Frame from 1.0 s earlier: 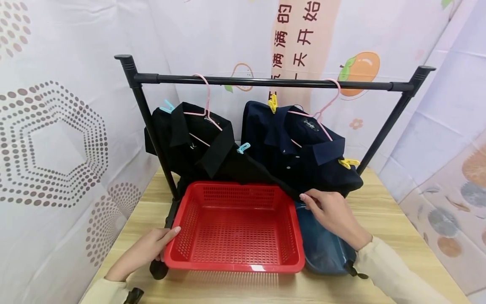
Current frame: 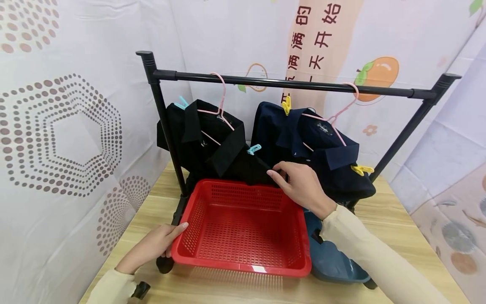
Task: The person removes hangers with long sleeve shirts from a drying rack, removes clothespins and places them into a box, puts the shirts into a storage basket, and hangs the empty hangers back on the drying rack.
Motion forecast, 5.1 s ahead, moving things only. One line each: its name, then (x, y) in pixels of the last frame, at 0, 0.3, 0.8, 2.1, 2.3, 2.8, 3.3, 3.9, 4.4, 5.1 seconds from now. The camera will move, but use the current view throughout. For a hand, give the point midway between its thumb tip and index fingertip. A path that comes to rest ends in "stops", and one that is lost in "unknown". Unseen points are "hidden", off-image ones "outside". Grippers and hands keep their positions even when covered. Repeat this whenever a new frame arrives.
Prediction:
black shirt: (213, 152) (213, 153) (216, 154) (250, 162) (253, 165) (253, 162) (249, 170) (243, 205) (241, 211) (241, 213)
pink hanger: (220, 112) (221, 114) (222, 113) (265, 102) (270, 107) (269, 119) (266, 128) (253, 170) (251, 180) (250, 182)
light blue clothespin: (254, 149) (254, 149) (260, 143) (312, 138) (318, 145) (325, 157) (326, 167) (303, 199) (293, 207) (292, 207)
light blue clothespin: (182, 103) (182, 103) (185, 107) (207, 105) (209, 112) (197, 128) (187, 138) (187, 181) (194, 191) (198, 192)
left hand: (180, 237) (179, 238) (178, 242) (180, 242) (179, 242) (179, 242) (178, 242) (176, 244) (177, 244) (172, 206)
right hand: (269, 174) (271, 178) (274, 166) (331, 160) (337, 166) (347, 180) (347, 192) (323, 222) (311, 228) (310, 228)

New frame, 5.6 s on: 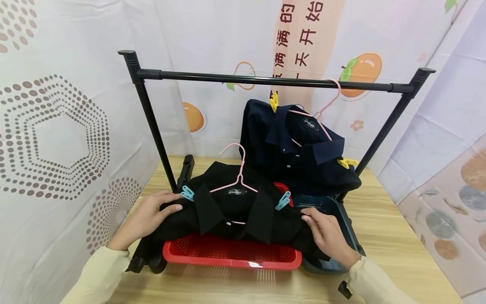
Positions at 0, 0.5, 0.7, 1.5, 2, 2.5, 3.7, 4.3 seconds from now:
pink hanger: (240, 180) (239, 181) (238, 183) (239, 183) (239, 188) (238, 191) (235, 185) (233, 189)
light blue clothespin: (188, 193) (187, 197) (185, 201) (185, 201) (183, 203) (182, 206) (178, 207) (178, 207)
left hand: (179, 204) (182, 210) (180, 215) (185, 217) (184, 216) (184, 220) (184, 216) (181, 218)
right hand: (300, 218) (303, 217) (303, 217) (303, 214) (300, 214) (300, 215) (289, 207) (279, 210)

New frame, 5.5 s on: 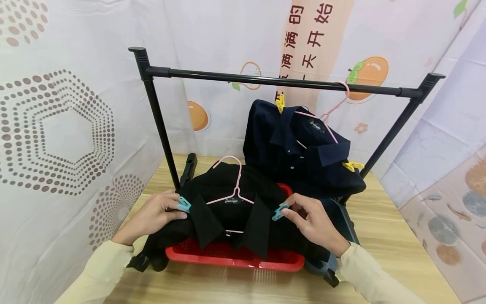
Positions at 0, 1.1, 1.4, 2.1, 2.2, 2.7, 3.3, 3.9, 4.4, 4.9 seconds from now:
light blue clothespin: (279, 212) (287, 206) (290, 203) (292, 200) (293, 200) (299, 201) (306, 205) (316, 209) (323, 212) (327, 216)
right hand: (282, 213) (292, 206) (294, 203) (296, 202) (297, 201) (302, 202) (310, 206) (320, 209) (326, 213) (331, 215)

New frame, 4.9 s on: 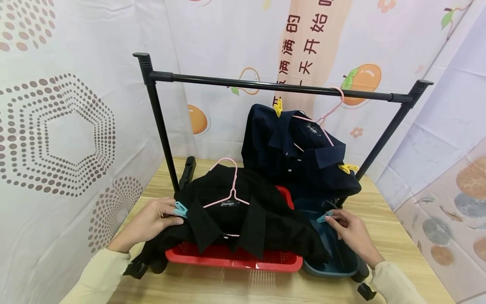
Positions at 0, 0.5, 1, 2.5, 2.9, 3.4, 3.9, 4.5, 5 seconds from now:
light blue clothespin: (323, 217) (325, 221) (324, 221) (318, 228) stops
right hand: (328, 217) (327, 220) (324, 224) (322, 228) (320, 219) (314, 211) (303, 211) (286, 219) (256, 220)

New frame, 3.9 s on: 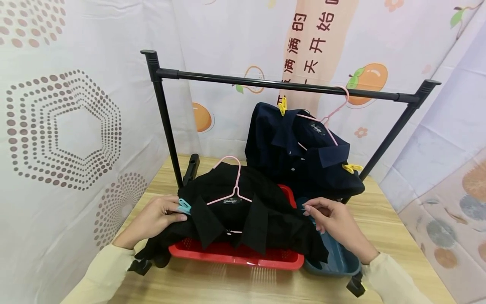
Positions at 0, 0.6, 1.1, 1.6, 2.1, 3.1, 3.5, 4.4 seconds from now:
black shirt: (234, 216) (235, 216) (237, 217) (231, 218) (224, 228) (225, 238) (222, 236) (223, 241)
right hand: (305, 210) (288, 217) (259, 217) (240, 213) (218, 213) (179, 214) (180, 215) (178, 218)

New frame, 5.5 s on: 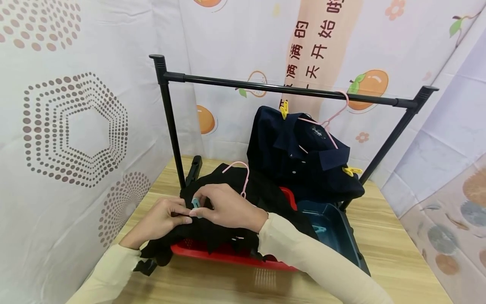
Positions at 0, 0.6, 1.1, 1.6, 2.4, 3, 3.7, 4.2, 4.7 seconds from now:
black shirt: (224, 234) (227, 232) (226, 229) (230, 227) (235, 221) stops
pink hanger: (244, 193) (245, 180) (246, 181) (245, 183) (242, 196) stops
light blue clothespin: (196, 203) (210, 205) (223, 204) (232, 206) (249, 206) (263, 206) (282, 202) (294, 205) (307, 209)
right hand: (188, 211) (204, 212) (217, 211) (228, 210) (245, 209) (259, 209) (280, 205) (294, 207) (306, 210)

